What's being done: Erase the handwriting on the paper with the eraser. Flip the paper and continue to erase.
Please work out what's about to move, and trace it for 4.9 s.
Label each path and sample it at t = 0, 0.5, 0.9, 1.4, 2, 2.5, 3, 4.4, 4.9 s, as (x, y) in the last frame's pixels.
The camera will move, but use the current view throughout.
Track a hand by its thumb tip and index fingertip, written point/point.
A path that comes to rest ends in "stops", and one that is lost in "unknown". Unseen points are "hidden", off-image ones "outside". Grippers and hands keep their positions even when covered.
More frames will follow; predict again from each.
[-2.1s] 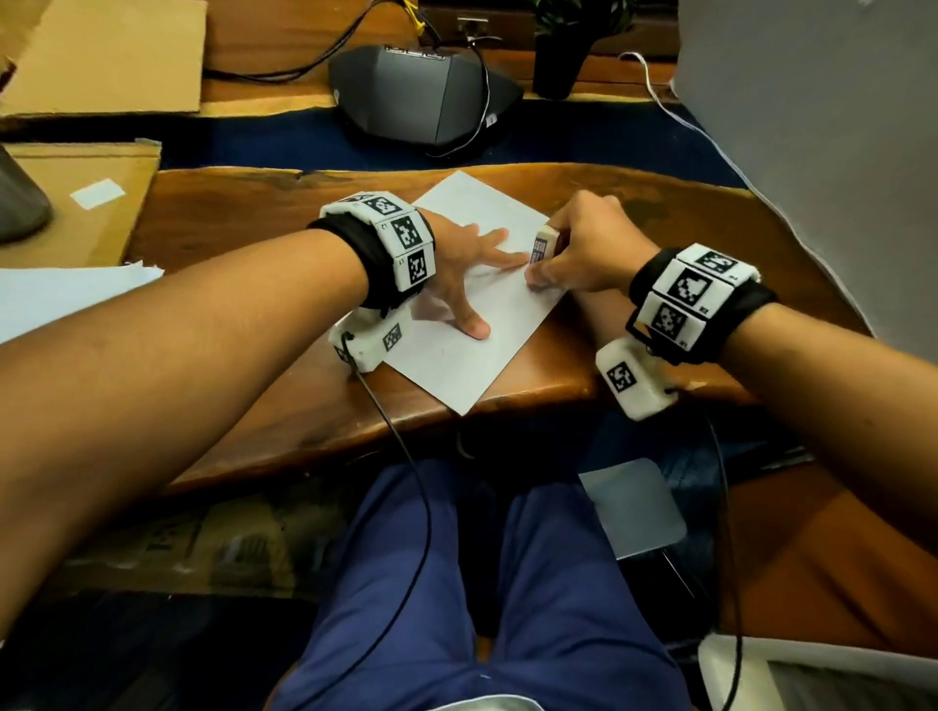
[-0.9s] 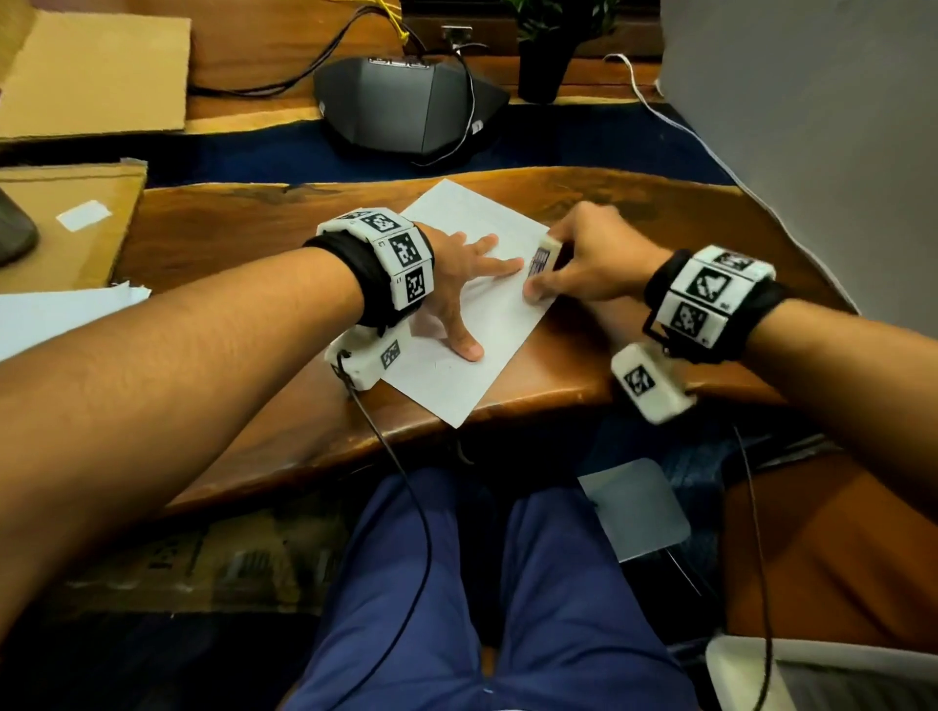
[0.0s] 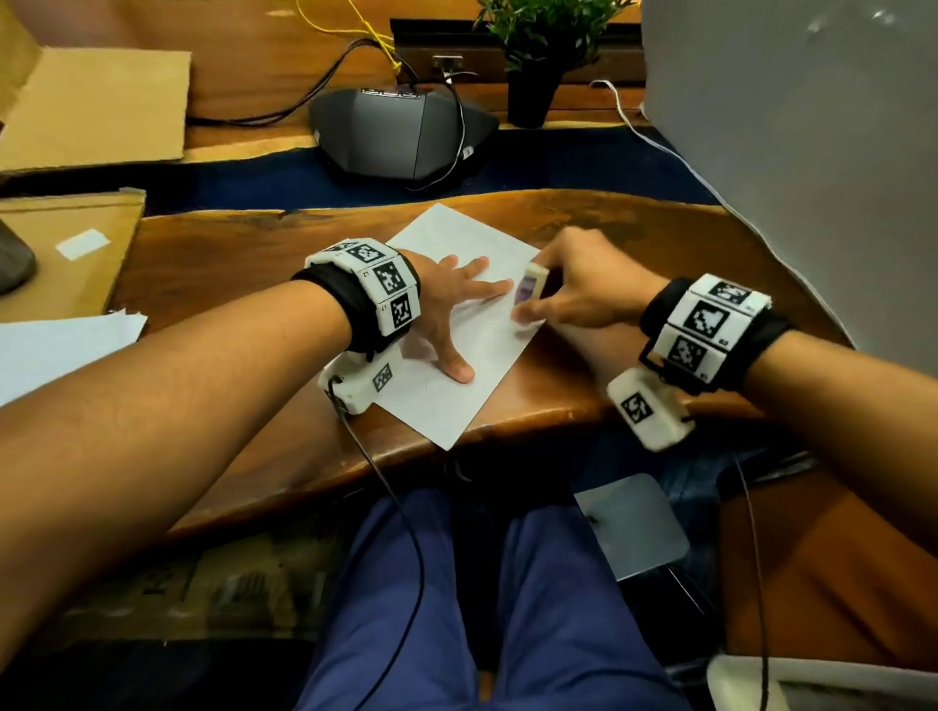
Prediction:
white sheet of paper: (443, 315) (444, 316) (442, 312) (446, 316) (450, 315) (500, 294) (623, 157) (386, 325) (394, 334)
white eraser with blue-printed sleeve: (529, 289) (562, 253) (560, 257) (570, 266) (580, 272) (638, 278) (791, 150) (503, 312) (494, 305)
left hand: (465, 380)/(505, 277) (469, 368)/(499, 278) (399, 285)/(376, 289) (382, 315)/(311, 300) (383, 315)/(332, 300) (452, 294)/(449, 283) (554, 128)/(564, 123) (299, 279)/(261, 261) (350, 380)/(377, 293)
right hand: (519, 311)/(527, 305) (542, 275)/(556, 262) (537, 279)/(560, 260) (548, 288)/(572, 268) (560, 290)/(594, 265) (615, 288)/(656, 272) (753, 152)/(755, 162) (487, 336)/(498, 327) (481, 332)/(492, 316)

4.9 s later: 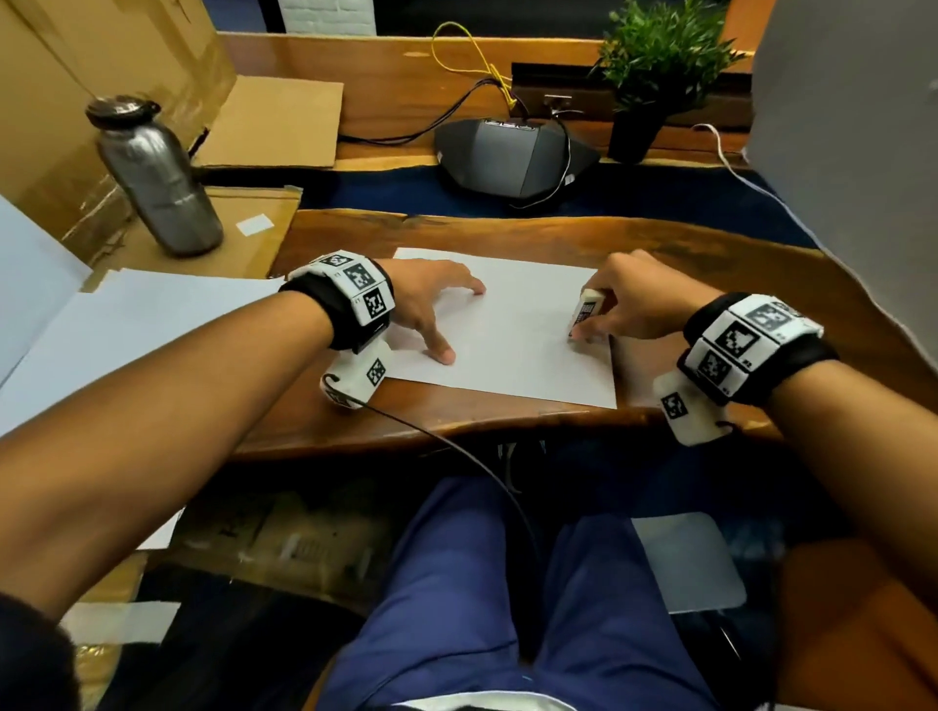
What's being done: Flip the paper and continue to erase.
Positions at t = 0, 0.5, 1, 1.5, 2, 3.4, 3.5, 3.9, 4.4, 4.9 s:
white eraser with blue-printed sleeve: (585, 312) (528, 290) (517, 326) (531, 303) (531, 301) (560, 329) (561, 330) (559, 329) (562, 325) (546, 343)
left hand: (451, 359)/(480, 291) (493, 375)/(503, 291) (493, 382)/(519, 293) (496, 384)/(520, 290) (494, 383)/(521, 288) (528, 387)/(546, 300) (532, 388)/(549, 299) stops
right hand: (570, 335)/(581, 323) (519, 314)/(527, 299) (511, 351)/(513, 335) (518, 331)/(525, 316) (516, 330)/(527, 314) (544, 348)/(553, 329) (546, 349)/(556, 330) (549, 339)/(554, 316) (555, 325)/(560, 316) (539, 342)/(544, 339)

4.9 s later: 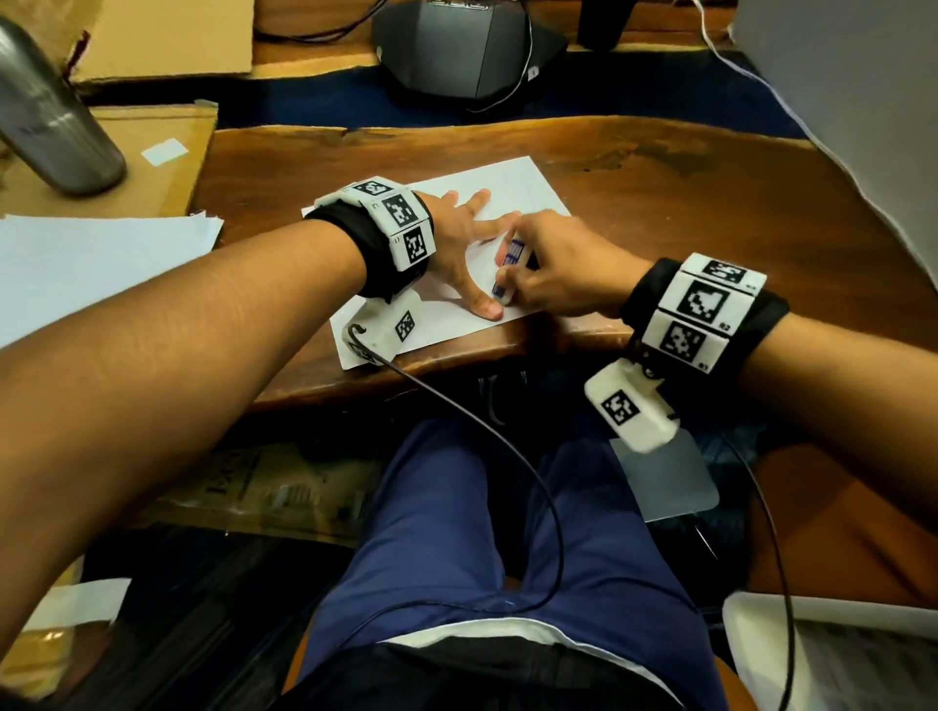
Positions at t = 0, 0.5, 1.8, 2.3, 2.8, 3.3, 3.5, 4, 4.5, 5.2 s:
white sheet of paper: (448, 258) (498, 239) stops
white eraser with blue-printed sleeve: (511, 265) (565, 245) (524, 241) (517, 251) (517, 233) (527, 230) (558, 195) (559, 203) (562, 221) (549, 233)
left hand: (502, 318)/(515, 214) (458, 287)/(508, 196) (484, 305)/(520, 199) (485, 307)/(524, 201) (489, 311)/(520, 201) (482, 308)/(521, 199) (485, 309)/(526, 198) (481, 309)/(527, 197) (484, 312)/(546, 211) (488, 314)/(542, 211)
right hand: (503, 265)/(509, 261) (548, 250)/(555, 243) (510, 251)/(513, 237) (504, 261)/(505, 246) (501, 252)/(505, 235) (517, 240)/(520, 227) (541, 211)/(546, 197) (541, 216)/(547, 204) (547, 230)/(550, 218) (533, 248)/(538, 235)

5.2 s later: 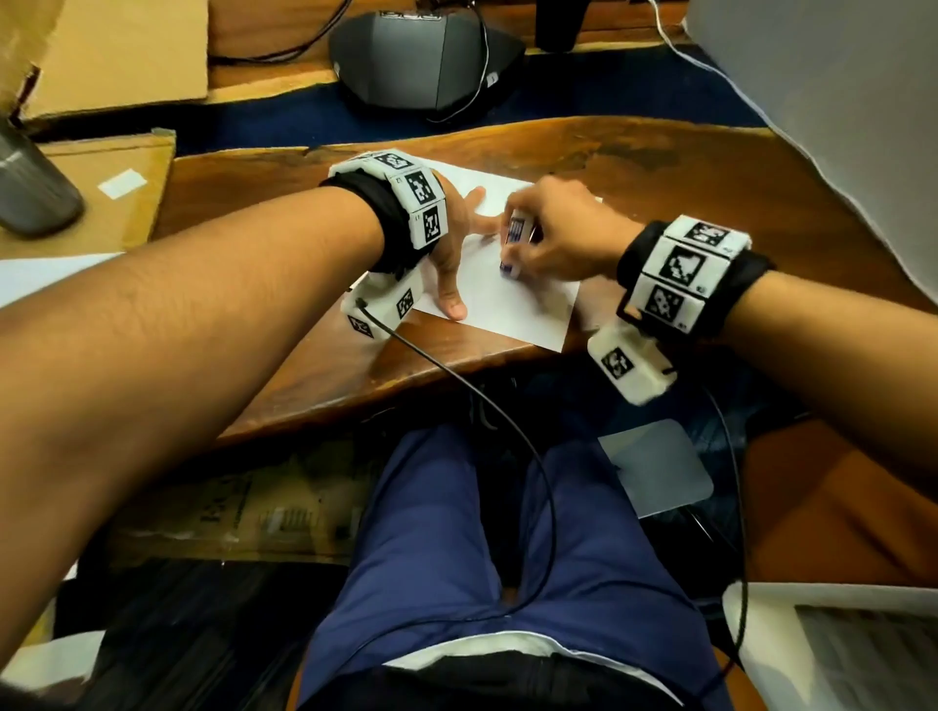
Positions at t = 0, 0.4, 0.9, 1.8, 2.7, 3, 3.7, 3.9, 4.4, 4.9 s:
white sheet of paper: (472, 246) (472, 246) (471, 246) (467, 229) (469, 229) (469, 229) (469, 229) (470, 229) (465, 230) (461, 229)
white eraser with blue-printed sleeve: (516, 239) (506, 272) (556, 220) (531, 222) (518, 245) (531, 225) (541, 244) (545, 252) (567, 233) (571, 231)
left hand: (460, 326)/(510, 217) (454, 322)/(508, 215) (460, 321)/(513, 212) (475, 301)/(520, 212) (478, 303)/(518, 214) (480, 301)/(520, 211) (481, 303)/(523, 210) (481, 303)/(522, 208) (497, 303)/(523, 205) (504, 308)/(527, 206)
right hand: (501, 255)/(505, 242) (492, 282)/(489, 258) (538, 230)/(541, 215) (516, 245)/(521, 226) (503, 258)/(509, 243) (510, 248)/(517, 229) (524, 260)/(531, 245) (532, 262)/(538, 247) (550, 251)/(557, 233) (549, 253)/(556, 234)

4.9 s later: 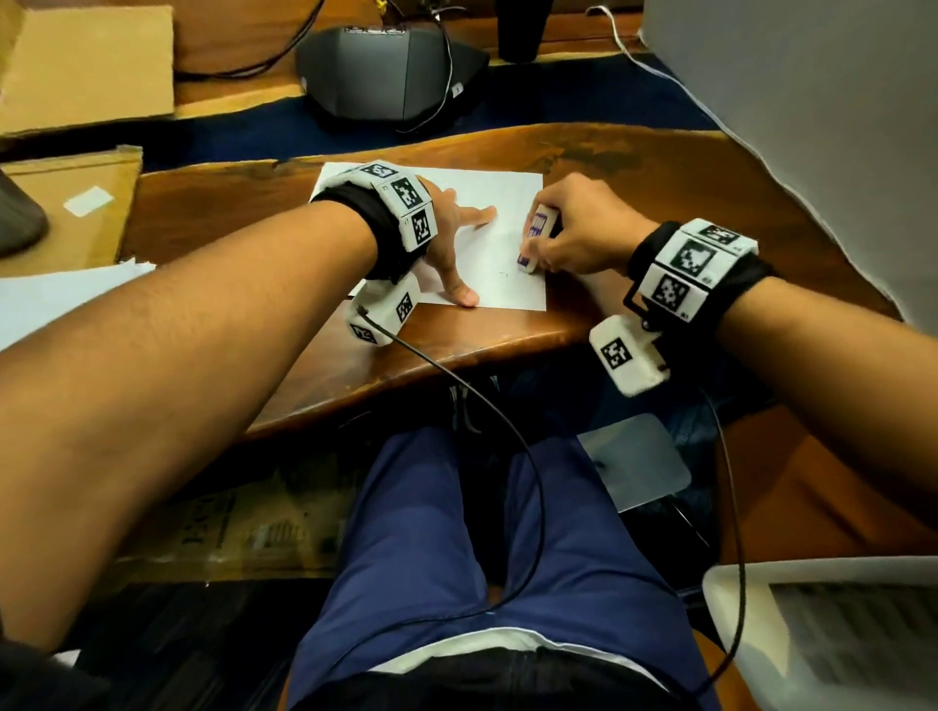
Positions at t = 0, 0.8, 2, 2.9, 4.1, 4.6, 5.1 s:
white eraser with blue-printed sleeve: (536, 233) (547, 226) (523, 223) (542, 217) (521, 220) (485, 257) (552, 192)
left hand: (475, 309)/(494, 210) (476, 328)/(502, 237) (466, 324)/(508, 218) (466, 326)/(511, 219) (469, 324)/(511, 219) (464, 323)/(502, 216) (463, 303)/(505, 218)
right hand: (516, 255)/(523, 236) (531, 239)/(536, 229) (508, 242)/(516, 230) (525, 235)/(534, 225) (503, 240)/(514, 229) (479, 273)/(485, 259) (536, 200)/(548, 190)

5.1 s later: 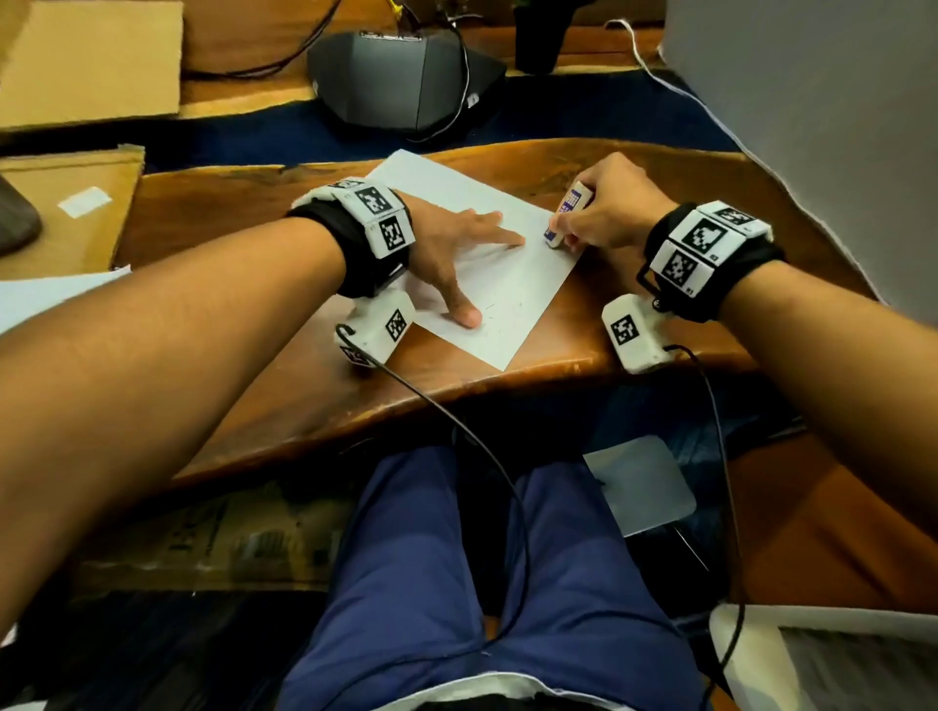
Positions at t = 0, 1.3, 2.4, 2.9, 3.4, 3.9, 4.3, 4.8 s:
white eraser with blue-printed sleeve: (569, 211) (507, 245) (532, 215) (541, 213) (574, 189) (583, 191) (572, 198) (553, 227)
left hand: (473, 324)/(519, 236) (468, 312)/(511, 210) (487, 305)/(521, 206) (484, 306)/(529, 206) (486, 307)/(540, 204) (489, 310)/(544, 204) (522, 314)/(563, 210) (526, 315)/(551, 216)
right hand: (553, 220)/(565, 209) (501, 263)/(511, 248) (519, 230)/(529, 222) (535, 221)/(543, 212) (555, 202)/(562, 192) (568, 205)/(573, 195) (554, 212)/(565, 207) (545, 242)/(555, 234)

